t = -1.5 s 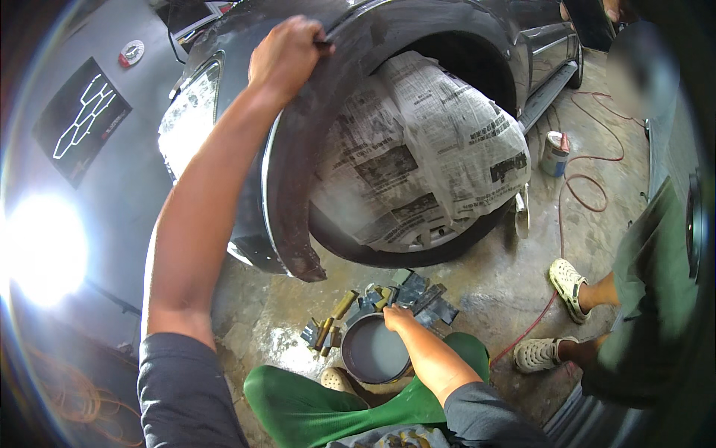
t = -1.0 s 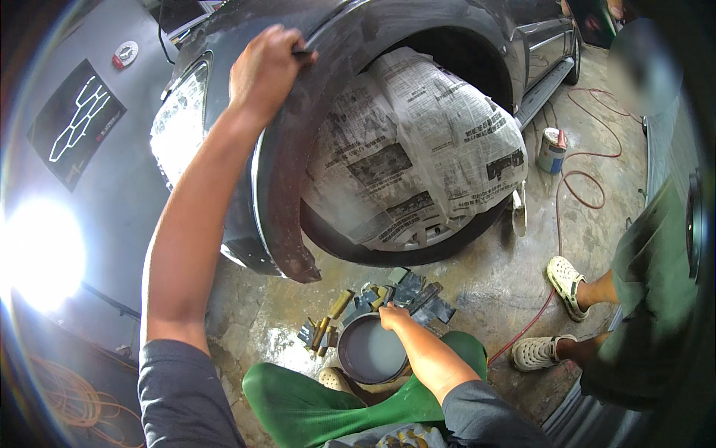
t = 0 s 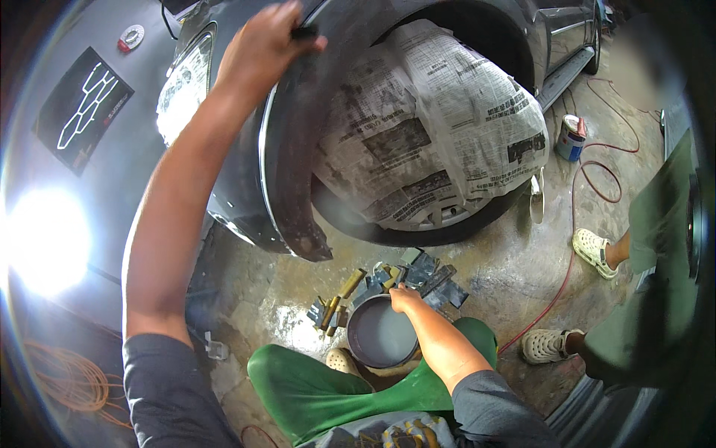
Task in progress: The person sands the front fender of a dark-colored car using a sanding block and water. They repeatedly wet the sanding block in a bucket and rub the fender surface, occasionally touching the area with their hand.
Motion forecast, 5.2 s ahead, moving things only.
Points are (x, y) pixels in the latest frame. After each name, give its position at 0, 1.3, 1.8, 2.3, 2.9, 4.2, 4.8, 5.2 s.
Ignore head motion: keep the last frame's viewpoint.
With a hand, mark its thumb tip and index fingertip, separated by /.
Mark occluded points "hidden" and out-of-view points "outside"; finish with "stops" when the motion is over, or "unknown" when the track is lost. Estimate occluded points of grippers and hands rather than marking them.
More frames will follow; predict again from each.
yellow sanding block wrapped in dark sandpaper: (304, 32) (284, 263) (393, 307) (390, 285) (399, 279) (353, 82) (326, 82) (350, 37)
left hand: (324, 47)/(294, 28) (304, 259)/(281, 256) (398, 310)/(394, 300) (390, 285)/(391, 281) (397, 280)/(405, 283) (396, 302)/(384, 291) (397, 305)/(385, 297) (398, 305)/(386, 298)
right hand: (400, 302)/(395, 294) (375, 233)/(385, 208) (319, 50)/outside (298, 133)/(286, 84) (401, 299)/(404, 265) (373, 111)/(331, 72) (336, 73)/(303, 60) (365, 40)/(325, 20)

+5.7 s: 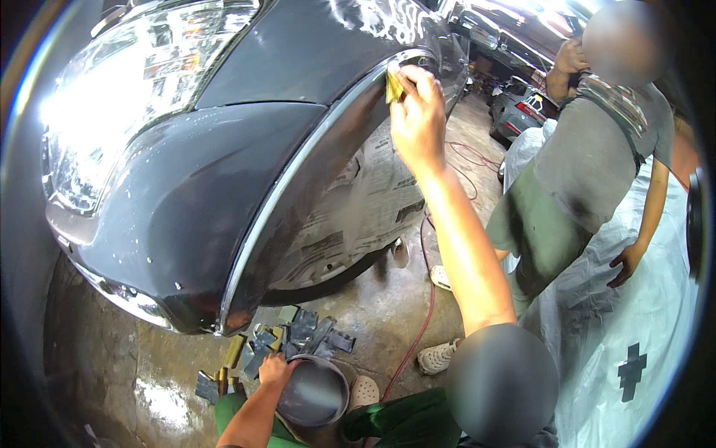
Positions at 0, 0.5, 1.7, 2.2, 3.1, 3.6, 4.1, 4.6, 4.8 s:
yellow sanding block wrapped in dark sandpaper: (394, 85) (322, 178) (284, 271) (307, 235) (413, 76) (357, 302) (335, 360) (373, 299) (399, 275)
left hand: (300, 363)/(281, 360) (300, 362)/(283, 360) (303, 361)/(285, 357) (302, 361)/(284, 358) (302, 361)/(284, 359) (301, 355)/(280, 346) (338, 367)/(327, 358) (377, 293)/(362, 293) (367, 236)/(352, 261)
right hand: (394, 102)/(388, 72) (324, 176)/(315, 152) (291, 260)/(264, 249) (317, 223)/(285, 205) (413, 91)/(398, 70) (361, 288)/(359, 292) (334, 349)/(337, 355) (390, 254)/(388, 270) (390, 214)/(391, 229)

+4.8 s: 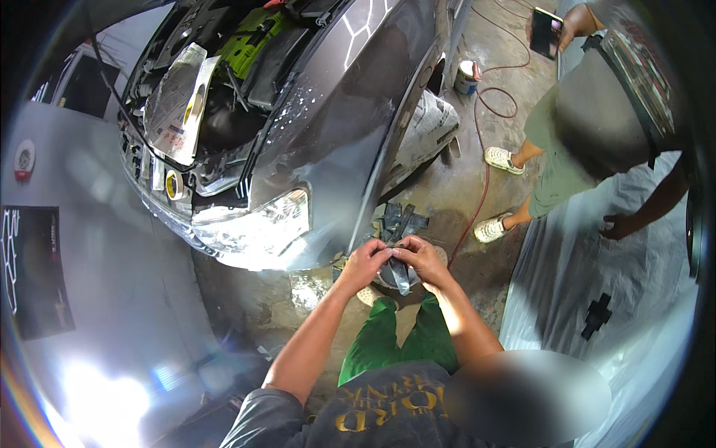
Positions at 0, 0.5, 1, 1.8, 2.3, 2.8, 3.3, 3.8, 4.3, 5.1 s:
yellow sanding block wrapped in dark sandpaper: (397, 267) (375, 253) (390, 166) (377, 194) (375, 198) (389, 167) (392, 153) (363, 224) stops
left hand: (388, 253)/(386, 256) (325, 246)/(323, 243) (238, 181)/(223, 156) (237, 183)/(225, 158) unknown
right hand: (392, 250)/(395, 251) (373, 233)/(371, 233) (381, 156)/(383, 158) (372, 180)/(379, 181) (369, 187)/(377, 188) (381, 159)/(387, 162) (383, 150)/(389, 152) (358, 214)/(366, 213) stops

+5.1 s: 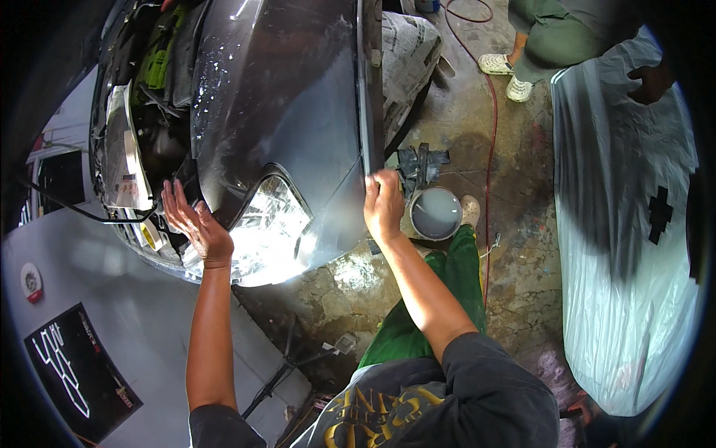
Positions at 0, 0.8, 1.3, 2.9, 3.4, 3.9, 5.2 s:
yellow sanding block wrapped in dark sandpaper: (376, 185) (381, 167) (374, 97) (378, 192) (380, 204) (375, 199) (389, 191)
right hand: (367, 179)/(376, 176) (366, 153)/(377, 151) (361, 93)/(373, 92) (367, 191)/(375, 187) (366, 198)/(372, 197) (364, 195)/(373, 198) (378, 183)/(385, 176)

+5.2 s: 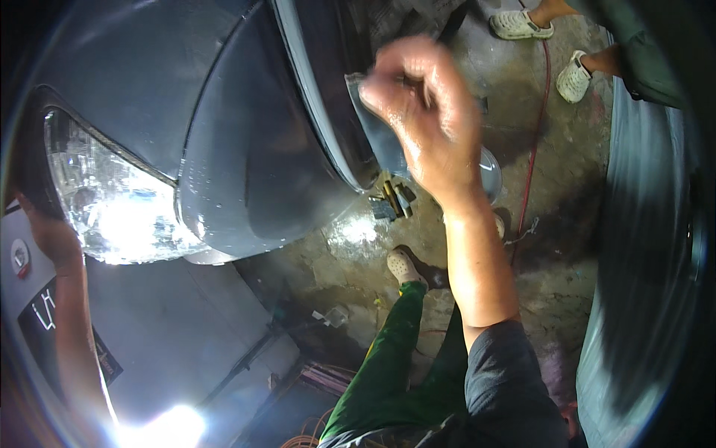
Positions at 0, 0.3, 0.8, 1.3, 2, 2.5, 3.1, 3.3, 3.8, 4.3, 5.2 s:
yellow sanding block wrapped in dark sandpaper: (380, 118) outside (353, 107) (467, 238) (554, 290) (552, 277) (554, 273) (553, 276) (548, 260) (555, 258) (468, 182)
left hand: (41, 197)/(21, 188) (50, 177)/(26, 163) unknown

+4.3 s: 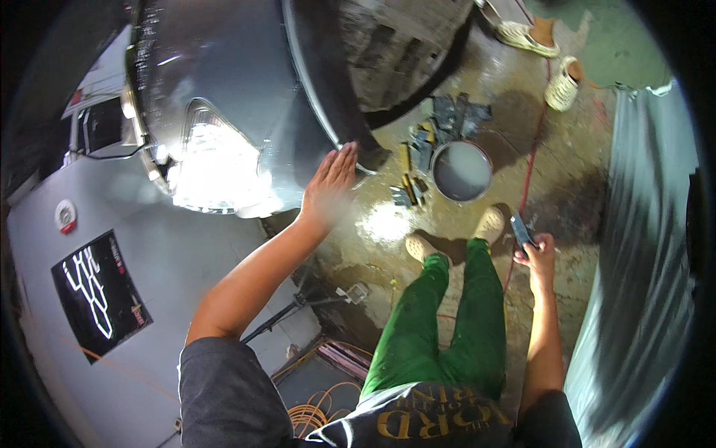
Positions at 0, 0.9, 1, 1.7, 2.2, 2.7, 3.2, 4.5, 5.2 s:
yellow sanding block wrapped in dark sandpaper: (522, 234) (467, 176) (466, 178) (314, 130) (273, 47) (264, 116) (282, 66) (380, 261) (391, 269)
left hand: (358, 189)/(356, 153) (434, 238)/(431, 233) (426, 244)/(423, 238) (198, 153)/(180, 124) (178, 97)/(162, 54) (174, 87)/(158, 48) (176, 80)/(161, 46) (299, 133)/(303, 72) (291, 197)/(285, 153)
right hand: (527, 243)/(534, 239) (466, 182)/(468, 176) (468, 183)/(470, 176) (308, 156)/(329, 116) (245, 84)/(290, 51) (235, 125)/(278, 103) (246, 89)/(296, 64) (366, 267)/(393, 253) (380, 272)/(402, 262)

